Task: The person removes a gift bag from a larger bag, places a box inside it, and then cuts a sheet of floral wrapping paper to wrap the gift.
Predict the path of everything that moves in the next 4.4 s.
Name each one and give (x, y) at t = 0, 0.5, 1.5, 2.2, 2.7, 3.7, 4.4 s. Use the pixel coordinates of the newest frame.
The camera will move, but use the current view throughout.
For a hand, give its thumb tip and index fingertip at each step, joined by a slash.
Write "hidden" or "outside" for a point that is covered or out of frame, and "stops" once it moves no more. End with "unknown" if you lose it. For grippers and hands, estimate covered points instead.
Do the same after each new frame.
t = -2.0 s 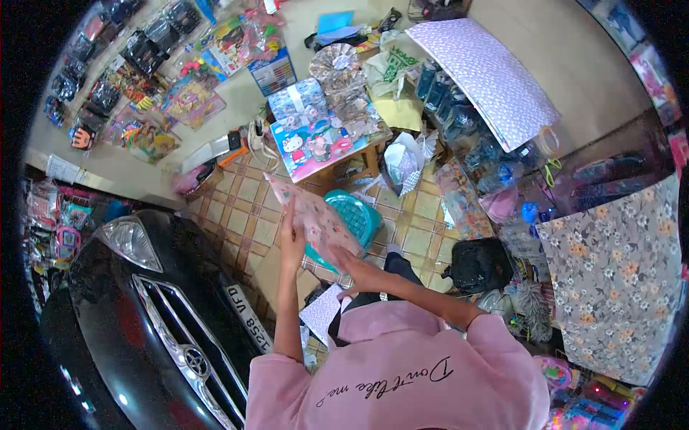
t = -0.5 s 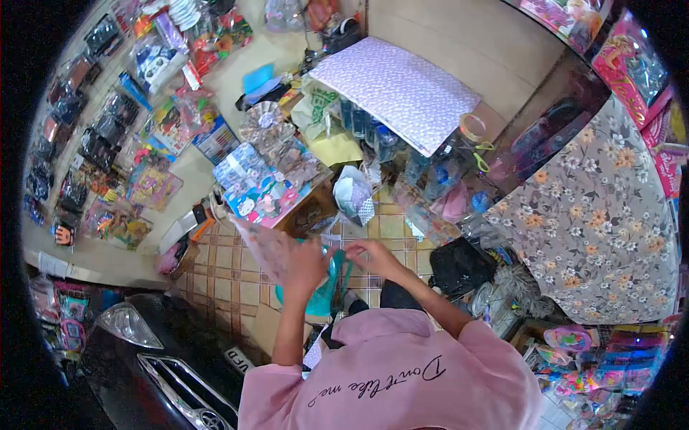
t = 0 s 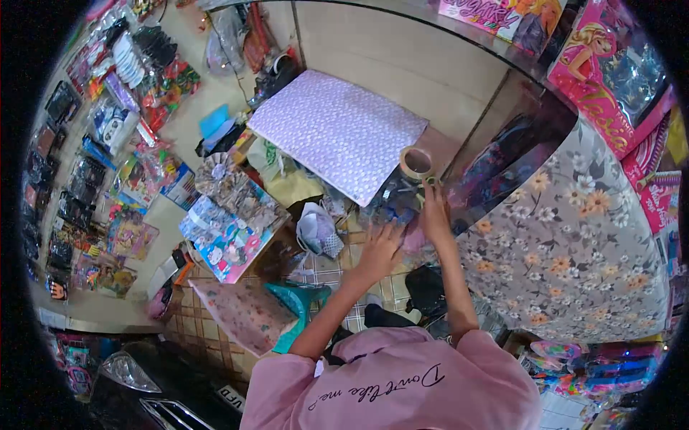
pink floral wrapping paper: (245, 314) (245, 314) (238, 327) (233, 328) (236, 333) (200, 310) (279, 153)
green-handled scissors: (430, 181) (404, 200) (286, 373) (272, 364) (281, 360) (273, 281) (345, 107)
left hand: (402, 249)/(401, 227) (384, 258)/(378, 236) (245, 358)/(241, 351) (251, 369)/(250, 360) (234, 346)/(234, 342) (169, 372)/(163, 357) (299, 230)/(307, 217)
right hand: (425, 209)/(424, 182) (410, 212)/(408, 198) (286, 376)/(282, 372) (280, 375)/(279, 356) (278, 363)/(280, 343) (277, 292)/(265, 253) (346, 123)/(338, 96)

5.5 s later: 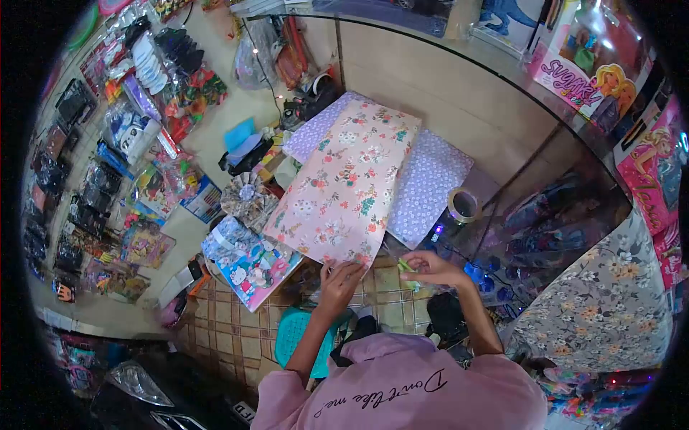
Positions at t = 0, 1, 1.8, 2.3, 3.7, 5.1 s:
pink floral wrapping paper: (347, 183) (344, 195) (368, 194) (380, 196) (375, 193) (365, 187)
green-handled scissors: (405, 270) (408, 269) (447, 193) (447, 201) stops
left hand: (356, 280)/(364, 268) (362, 278)/(360, 270) (412, 271)/(416, 267) (365, 305)/(357, 289) (320, 275)/(322, 263) (323, 261)/(327, 259)
right hand: (405, 280)/(400, 262) (410, 280)/(404, 262) (445, 206)/(451, 189) (412, 286)/(409, 253) (355, 281)/(346, 270) (295, 231)/(318, 221)

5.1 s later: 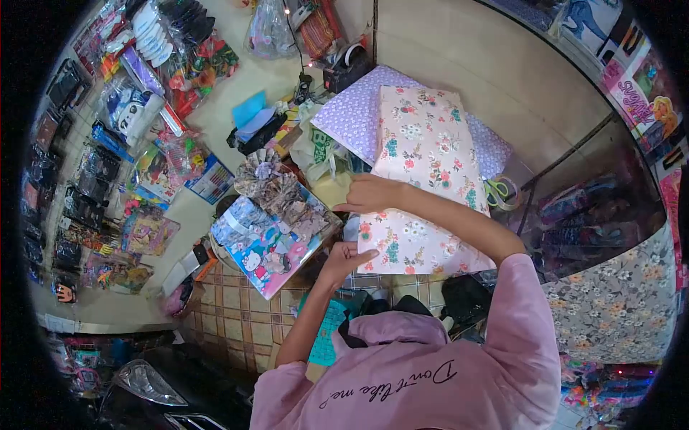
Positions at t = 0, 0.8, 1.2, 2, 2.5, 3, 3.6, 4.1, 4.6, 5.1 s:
pink floral wrapping paper: (422, 172) (431, 176) (430, 183) (433, 185) (432, 186) (434, 188) (432, 186) (433, 183) stops
left hand: (375, 254)/(377, 251) (374, 261)/(351, 223) (365, 263)/(365, 252) (363, 272)/(373, 263) (363, 273)/(379, 263) (363, 277)/(371, 263) (361, 261)/(360, 259) (360, 255)/(356, 260) (358, 254)/(345, 236) (360, 256)/(357, 243)
right hand: (340, 219)/(364, 208) (403, 271)/(392, 238) (469, 282)/(458, 266) (469, 279)/(467, 269) (455, 277)/(455, 267) (396, 273)/(394, 266) (393, 269)/(394, 265) (389, 263)/(390, 260) stops

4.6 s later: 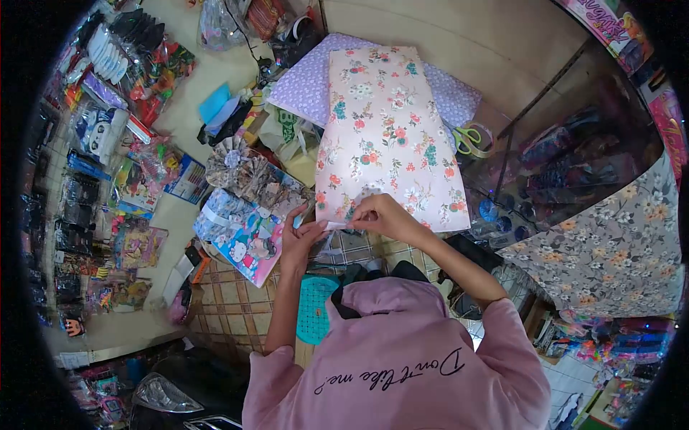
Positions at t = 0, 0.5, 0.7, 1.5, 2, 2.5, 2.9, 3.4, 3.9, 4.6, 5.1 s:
left hand: (321, 223)/(308, 207) (324, 225)/(321, 212) (323, 223)/(319, 209) (319, 223)/(315, 210) (317, 222)/(307, 207) (369, 244)/(378, 229) (366, 238)/(379, 228) (373, 239)/(380, 231) (378, 232)/(375, 229) (375, 250)/(374, 234) (404, 247)/(400, 255)
right hand: (353, 227)/(357, 224) (351, 225)/(357, 223) (354, 225)/(362, 222) (383, 228)/(379, 224) (391, 239)/(391, 230) (400, 244)/(399, 235) (412, 244)/(407, 232) (447, 239)/(444, 229) (458, 226)/(454, 217) (442, 241)/(445, 228) (430, 223)/(442, 202)

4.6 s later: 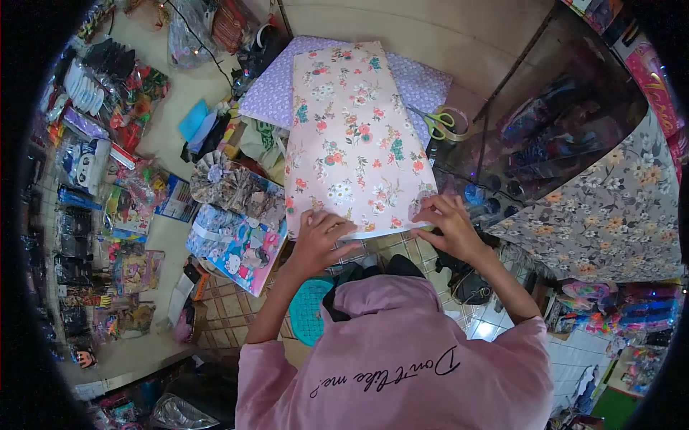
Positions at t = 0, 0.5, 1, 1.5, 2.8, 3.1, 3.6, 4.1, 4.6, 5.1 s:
pink floral wrapping paper: (351, 135) (341, 138) (340, 137) (340, 144) (336, 141) (338, 141) (335, 146) (334, 148) (334, 147) (339, 144)
green-handled scissors: (435, 121) (435, 121) (437, 124) (442, 174) (382, 179) (393, 204) (442, 212) (427, 198) (422, 195) (423, 193)
left hand: (355, 247)/(352, 230) (384, 240)/(383, 249) (391, 217)/(385, 210) (391, 219)/(370, 209) (376, 224)/(357, 211) (375, 223)/(358, 210) (378, 226)/(362, 215) (376, 228)/(368, 219) (379, 226)/(365, 215) (372, 247)/(357, 260)
right hand: (423, 229)/(424, 216) (410, 213)/(419, 191) (444, 130)/(447, 117) (454, 185)/(440, 165) (399, 197)/(380, 160) (411, 219)/(389, 186) (449, 223)/(431, 217) (430, 204)/(423, 211) (424, 198)/(417, 206) (427, 197)/(419, 205)

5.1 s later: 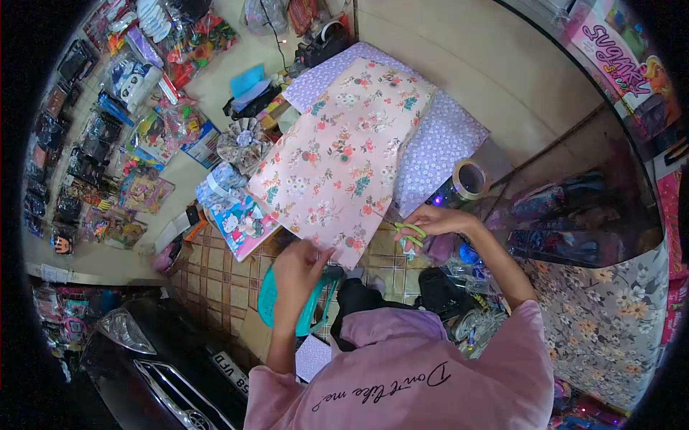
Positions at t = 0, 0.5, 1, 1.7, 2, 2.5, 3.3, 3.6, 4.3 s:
left hand: (334, 257)/(317, 263) (372, 238)/(371, 227) unknown

